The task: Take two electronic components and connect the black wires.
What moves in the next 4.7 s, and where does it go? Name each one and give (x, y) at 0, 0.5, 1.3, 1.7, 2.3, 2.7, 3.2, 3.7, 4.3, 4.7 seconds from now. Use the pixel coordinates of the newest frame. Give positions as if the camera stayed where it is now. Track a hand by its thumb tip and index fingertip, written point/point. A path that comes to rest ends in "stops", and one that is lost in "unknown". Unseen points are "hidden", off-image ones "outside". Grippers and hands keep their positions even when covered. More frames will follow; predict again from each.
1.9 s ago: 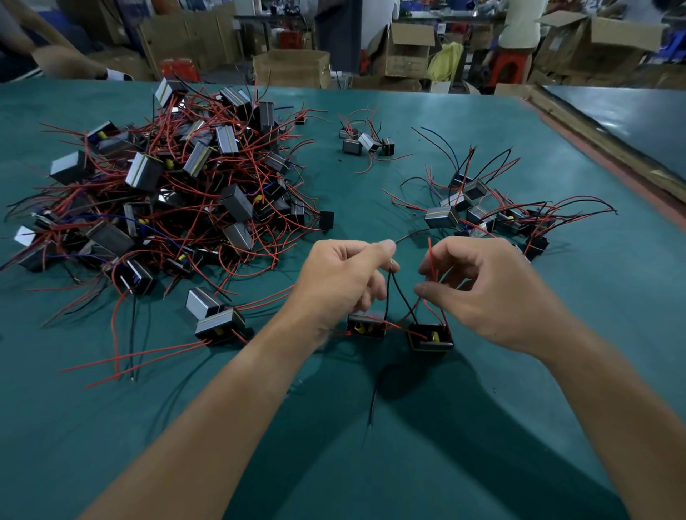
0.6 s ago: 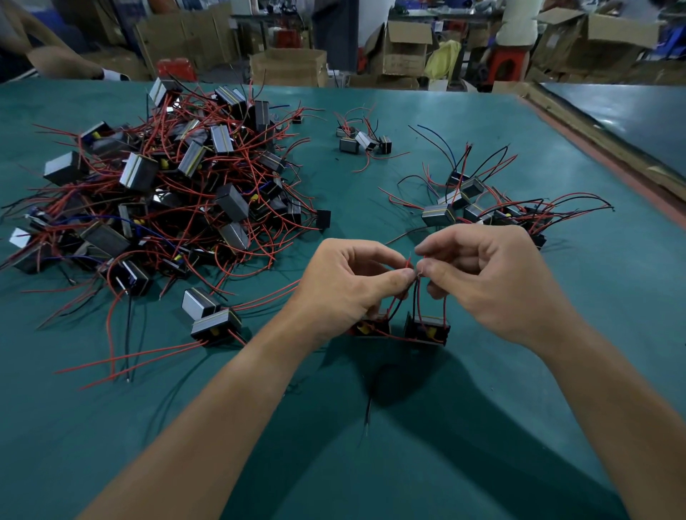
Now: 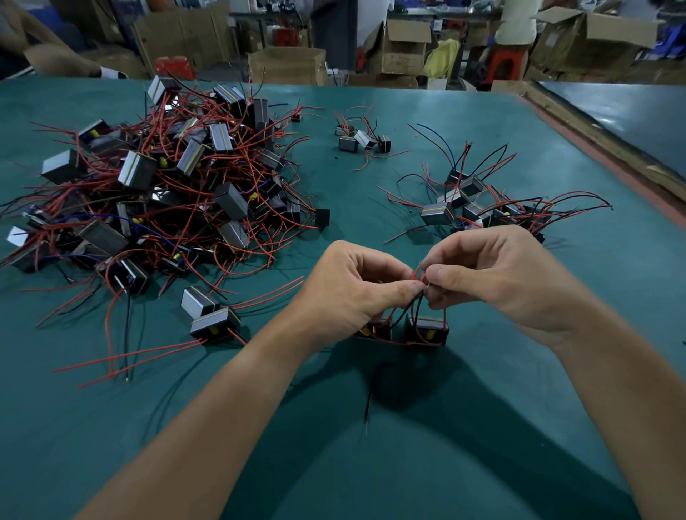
black electronic module with red and black wires: (374, 331) (370, 323) (375, 322) (375, 324) (375, 328) (378, 330) (383, 333) (387, 338) (380, 336) (380, 335)
black electronic module with red and black wires: (427, 331) (424, 322) (427, 320) (431, 313) (430, 315) (427, 319) (426, 327) (426, 329) (423, 324) (422, 322)
left hand: (417, 288)/(416, 291) (396, 260)/(391, 270) (378, 250)/(378, 264) (386, 255)/(383, 272) (388, 263)/(399, 282) (411, 297)/(404, 289) (425, 298)/(419, 307) (432, 299)/(421, 307) (428, 295)/(402, 276) (425, 286)/(415, 279)
right hand: (424, 276)/(423, 278) (430, 261)/(433, 269) (422, 272)/(429, 282) (428, 257)/(424, 265) (428, 260)/(418, 265) (432, 271)/(431, 277) (416, 269)/(419, 284) (417, 273)/(424, 290) (426, 261)/(429, 276) (422, 262)/(425, 269)

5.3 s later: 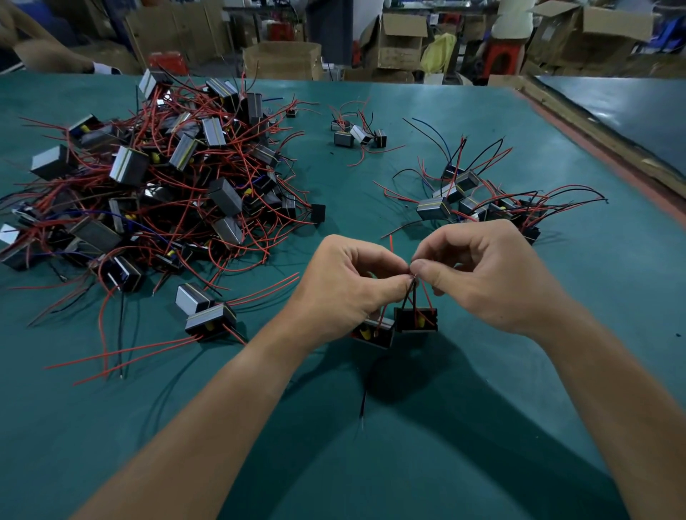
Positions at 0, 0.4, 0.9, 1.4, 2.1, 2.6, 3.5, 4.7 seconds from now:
black electronic module with red and black wires: (373, 333) (365, 339) (371, 348) (367, 348) (366, 342) (359, 339) (349, 345) (351, 339)
black electronic module with red and black wires: (416, 319) (416, 328) (417, 331) (418, 332) (416, 328) (416, 323) (416, 354) (397, 349)
left hand: (410, 280)/(413, 283) (414, 287)/(410, 293) (415, 293)/(414, 303) (420, 296)/(418, 301) (422, 286)/(417, 294) (398, 271)/(399, 286) (403, 294)/(402, 300) (409, 289)/(405, 300)
right hand: (410, 267)/(413, 273) (407, 275)/(417, 288) (412, 282)/(420, 300) (412, 289)/(420, 305) (410, 276)/(416, 293) (405, 271)/(411, 279) (407, 289)/(406, 282) (410, 286)/(418, 298)

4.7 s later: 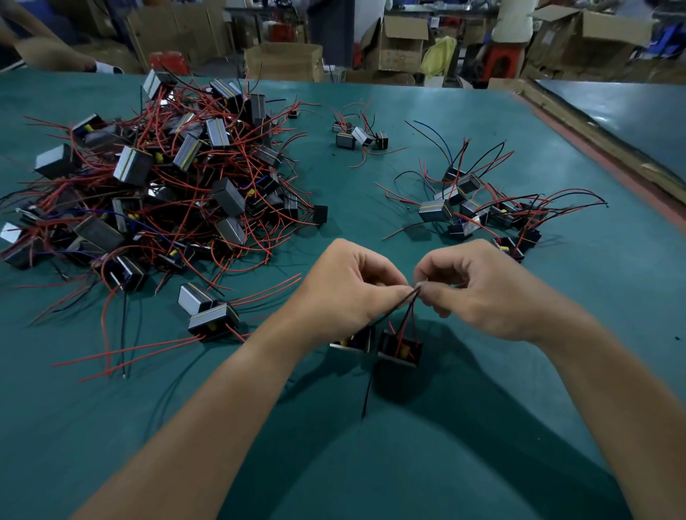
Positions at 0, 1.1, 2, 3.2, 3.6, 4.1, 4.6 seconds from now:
black electronic module with red and black wires: (353, 340) (374, 337) hidden hidden hidden hidden hidden
black electronic module with red and black wires: (399, 350) (419, 355) hidden hidden hidden hidden hidden
gray-sided electronic module with red and black wires: (195, 299) (195, 299) (195, 299) hidden (318, 300) (343, 302) (340, 292)
black electronic module with yellow core and long red wires: (213, 322) (213, 322) (213, 322) (213, 322) (213, 322) (213, 322) (281, 341)
left hand: (411, 290)/(407, 301) (426, 290)/(418, 303) (328, 268)/(339, 254) (250, 291)/(263, 295) (339, 237)/(357, 231) (351, 290)/(348, 276) (348, 291)/(351, 278)
right hand: (412, 288)/(420, 299) (418, 279)/(428, 290) (439, 251)/(448, 215) (408, 284)/(405, 287) (338, 354)/(338, 331) (311, 385)/(307, 360) (358, 319)/(360, 324)

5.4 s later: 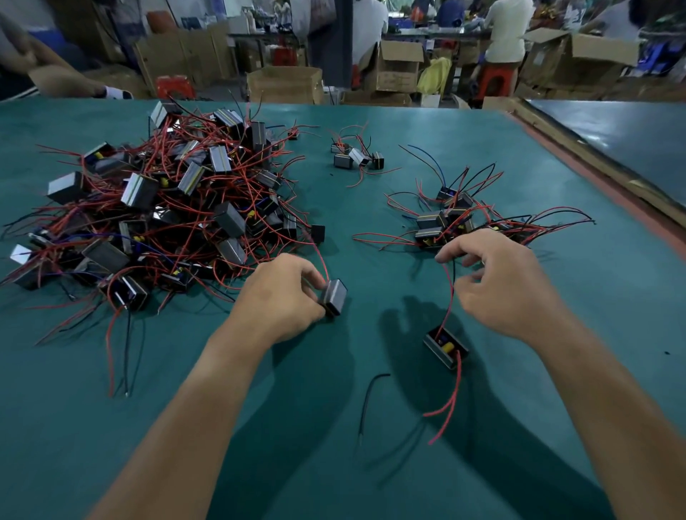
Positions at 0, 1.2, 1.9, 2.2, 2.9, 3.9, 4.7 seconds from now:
gray-sided electronic module with red and black wires: (334, 297) (354, 298) (361, 324) (361, 329) (370, 346) (365, 349) (357, 353)
black electronic module with yellow core and long red wires: (446, 347) (434, 352) (445, 368) (444, 375) (446, 376) stops
left hand: (324, 306)/(324, 290) (352, 266)/(360, 273) (379, 296)/(377, 296) (380, 289)/(381, 299) (398, 301)/(399, 308) (394, 303)/(399, 318) (404, 300)/(407, 311)
right hand: (464, 280)/(435, 264) (424, 265)/(414, 269) (412, 273)/(401, 264) (409, 283)/(398, 281) (399, 291)/(397, 298) (406, 283)/(415, 291) (404, 293)/(397, 299)

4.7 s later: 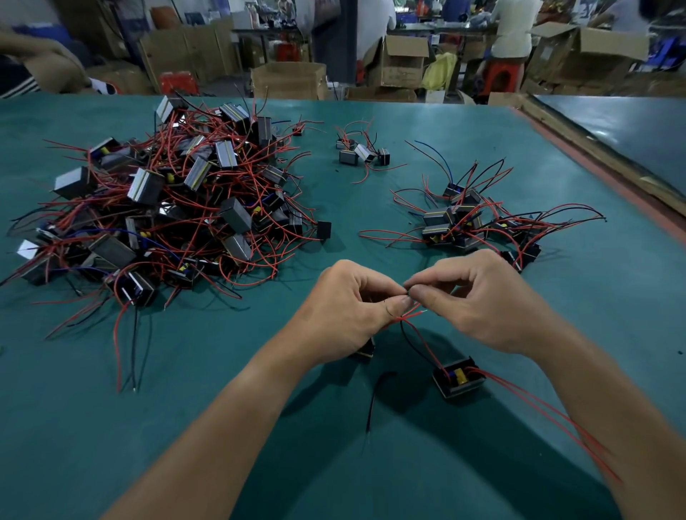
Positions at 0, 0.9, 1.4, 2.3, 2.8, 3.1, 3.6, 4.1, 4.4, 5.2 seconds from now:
left hand: (412, 298)/(414, 308) (402, 289)/(397, 306) (397, 293)/(393, 309) (407, 295)/(406, 309) (408, 289)/(407, 303) (409, 290)/(402, 304) (404, 292)/(404, 302) (402, 292)/(406, 304) (406, 304)/(407, 315) (397, 288)/(396, 294)
right hand: (411, 290)/(405, 297) (398, 295)/(407, 309) (397, 298)/(409, 309) (406, 290)/(402, 287) (406, 288)/(402, 289) (408, 288)/(410, 300) (406, 291)/(411, 304) (412, 302)/(415, 303) (413, 297)/(420, 311) (391, 325)/(403, 328)

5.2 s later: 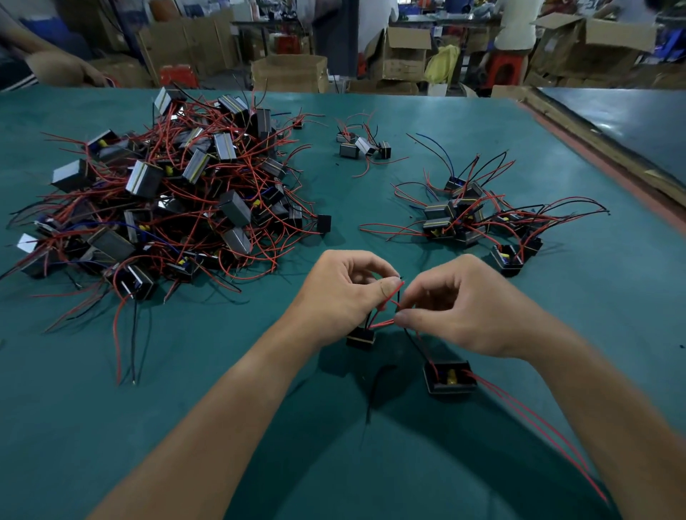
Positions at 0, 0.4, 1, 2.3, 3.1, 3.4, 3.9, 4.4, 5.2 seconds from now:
gray-sided electronic module with red and black wires: (360, 339) (373, 335) (375, 331) (365, 341) (366, 345) (368, 343) (365, 346) (363, 353) (375, 348)
black electronic module with yellow core and long red wires: (449, 377) (445, 368) (440, 363) (442, 368) (446, 371) (444, 368) (444, 368) (453, 377) (445, 365)
left hand: (397, 281)/(396, 287) (412, 279)/(398, 283) (401, 270)/(402, 285) (408, 270)/(415, 289) (415, 286)/(412, 292) (408, 278)/(404, 289) (404, 282)/(406, 290) (418, 295)/(412, 300) (410, 283)/(411, 291)
right hand: (391, 317)/(403, 321) (407, 289)/(413, 292) (406, 280)/(411, 292) (413, 274)/(411, 267) (415, 271)/(421, 284) (415, 269)/(422, 286) (410, 283)/(416, 284) (407, 289)/(417, 297) (415, 283)/(418, 293)

